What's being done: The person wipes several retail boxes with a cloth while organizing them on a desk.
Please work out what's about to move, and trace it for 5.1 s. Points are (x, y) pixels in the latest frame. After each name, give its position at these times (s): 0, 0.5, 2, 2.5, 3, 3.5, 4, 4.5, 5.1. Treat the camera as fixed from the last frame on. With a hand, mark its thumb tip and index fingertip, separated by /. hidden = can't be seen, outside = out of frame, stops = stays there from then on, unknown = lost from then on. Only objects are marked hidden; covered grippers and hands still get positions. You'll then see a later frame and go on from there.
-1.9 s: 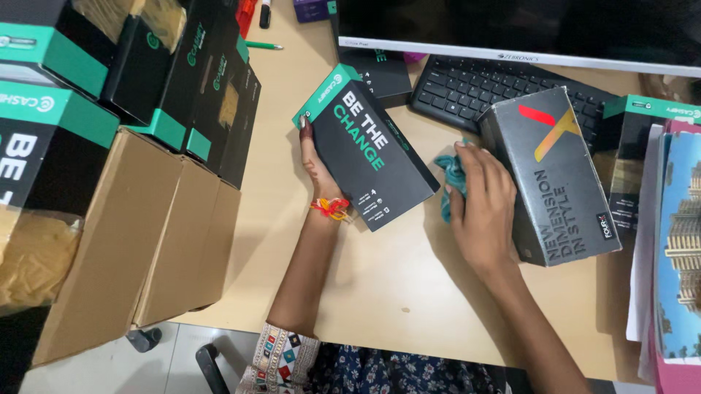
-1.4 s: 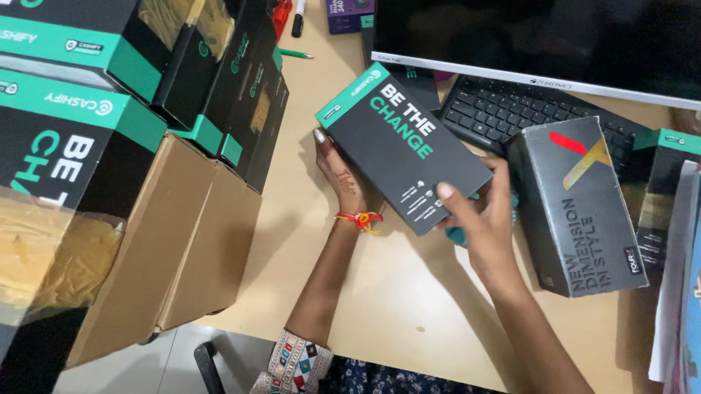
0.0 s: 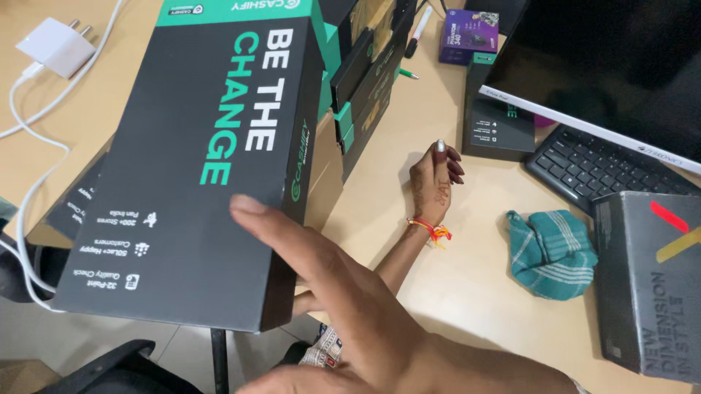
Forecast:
black and green Cashify box: (197, 164) (159, 164) (156, 144) stops
teal checked cloth: (551, 254) (551, 254) (551, 254) (551, 254) (551, 254) (551, 254) (554, 258) (537, 258) (696, 280)
right hand: (245, 381)/(292, 190) (152, 312)/(100, 266) (208, 308)/(235, 216) (200, 303)/(270, 196) (248, 268)/(316, 173) (332, 241)/(374, 163) (498, 255)/(522, 221) (517, 272)/(524, 236) (687, 278)/outside

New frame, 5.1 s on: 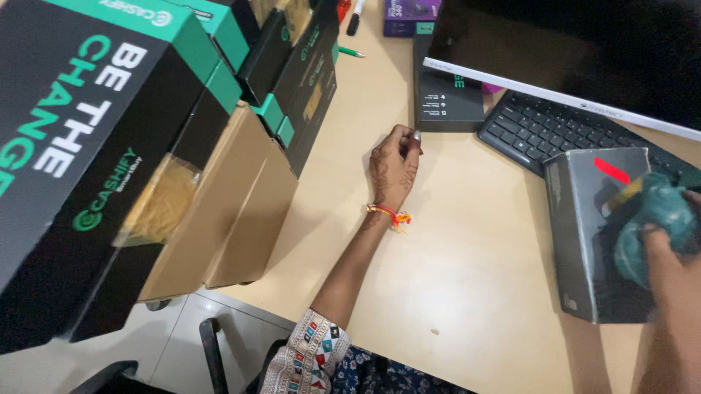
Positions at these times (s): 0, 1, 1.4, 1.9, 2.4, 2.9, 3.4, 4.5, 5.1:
teal checked cloth: (655, 228) (557, 222) (526, 208) (610, 282) (606, 258) (567, 207) (460, 175) (606, 240) (581, 238)
grey Four-X box: (608, 235) (540, 241) (530, 246) (533, 243) (519, 224) (508, 198) (523, 208) (529, 200) (520, 193)
left hand: (416, 135)/(415, 139) (465, 206)/(458, 163) (463, 218)/(464, 168) (468, 201)/(461, 166) (452, 173)/(449, 163) (460, 212)/(458, 122) (456, 207)/(452, 120) (471, 201)/(469, 138) (466, 207)/(459, 153)
right hand: (648, 227)/(679, 198) (549, 217)/(569, 181) (521, 207)/(534, 171) (586, 270)/(600, 247) (595, 259)/(618, 246) (563, 219)/(588, 199) (439, 199)/(455, 158) (580, 230)/(626, 214) (559, 223)/(606, 214)

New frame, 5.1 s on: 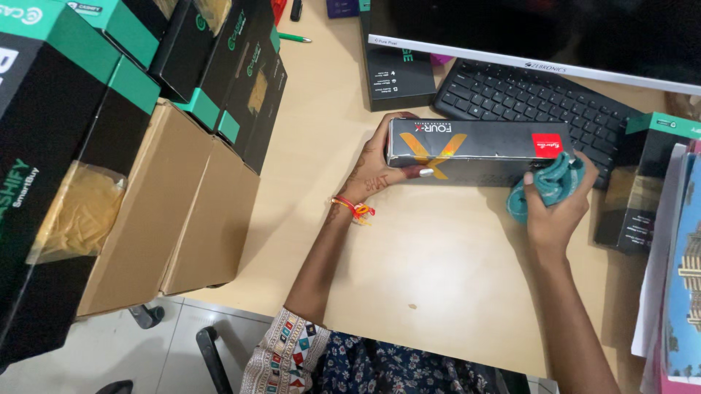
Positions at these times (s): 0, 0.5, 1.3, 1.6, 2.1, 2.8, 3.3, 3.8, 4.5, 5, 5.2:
teal checked cloth: (547, 186) (547, 188) (546, 188) (546, 187) (545, 186) (520, 188) (521, 190) (574, 205) (547, 207) (542, 210) (491, 226)
grey Four-X box: (478, 151) (479, 152) (478, 153) (478, 151) (476, 153) (446, 151) (443, 154) (500, 170) (563, 149) (557, 150) (557, 150)
black and green Cashify box: (399, 66) (399, 66) (399, 66) (399, 66) (399, 66) (399, 66) (399, 66) (399, 66) (407, 67) (392, 93) (404, 107)
left hand: (430, 175)/(415, 122) (431, 176)/(417, 123) (432, 176)/(415, 125) (431, 175)/(414, 124) (430, 177)/(413, 126) (391, 142)/(383, 122) (384, 139)/(387, 133) (425, 119)/(436, 129) (464, 95)/(407, 65) (422, 146)/(383, 96) (420, 174)/(373, 113)
right hand: (526, 175)/(569, 157) (528, 176)/(570, 157) (527, 176)/(568, 157) (527, 176)/(568, 158) (525, 176)/(568, 157) (505, 190)/(542, 154) (507, 193)/(544, 157) (549, 208)/(601, 176) (530, 217)/(559, 187) (525, 217)/(562, 191) (474, 229)/(505, 208)

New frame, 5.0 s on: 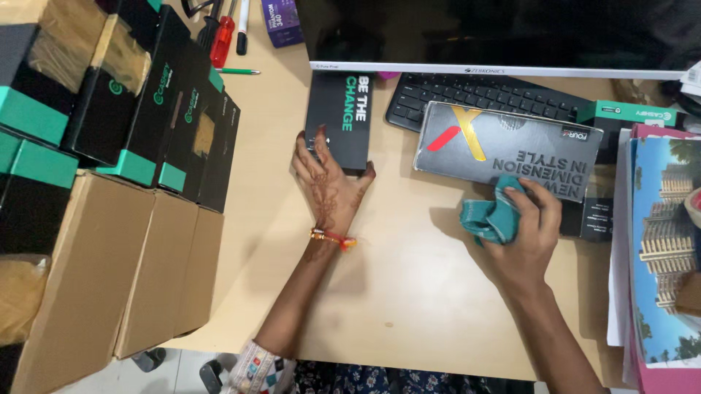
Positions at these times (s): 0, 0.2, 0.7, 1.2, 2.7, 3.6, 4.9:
teal checked cloth: (493, 213) (444, 238) (313, 167) (329, 179) (328, 114) (345, 160) (337, 181)
black and green Cashify box: (340, 115) (352, 127) (345, 124) (341, 123) (324, 143) (333, 149) (287, 134)
left hand: (372, 164)/(320, 124) (372, 194)/(313, 143) (355, 191)/(316, 159) (339, 180)/(293, 153) (343, 207)/(273, 165) (306, 130)/(288, 145) (238, 141)/(270, 124)
right hand: (480, 222)/(506, 193) (432, 241)/(451, 218) (307, 182)/(320, 149) (324, 184)/(342, 170) (315, 131)/(320, 100) (345, 166)/(353, 127) (332, 184)/(340, 135)

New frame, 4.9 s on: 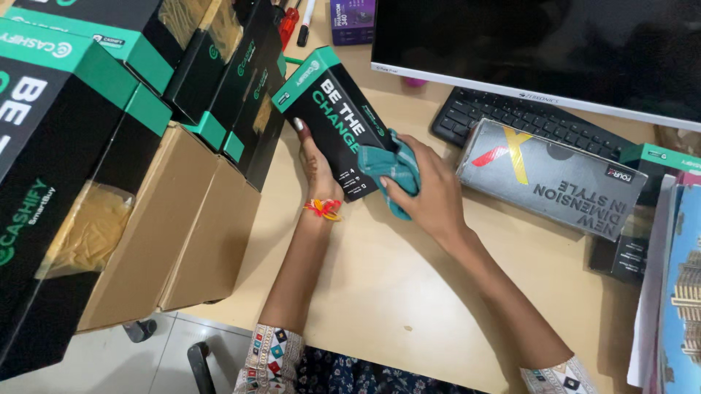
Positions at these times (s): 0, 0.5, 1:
teal checked cloth: (392, 175) (413, 203) (402, 212)
black and green Cashify box: (334, 123) (372, 124) (398, 134)
left hand: (297, 118)/(325, 109) (343, 132)/(346, 117) (363, 141)/(388, 140)
right hand: (386, 177)/(406, 131) (404, 213)/(427, 164) (400, 222)/(405, 184)

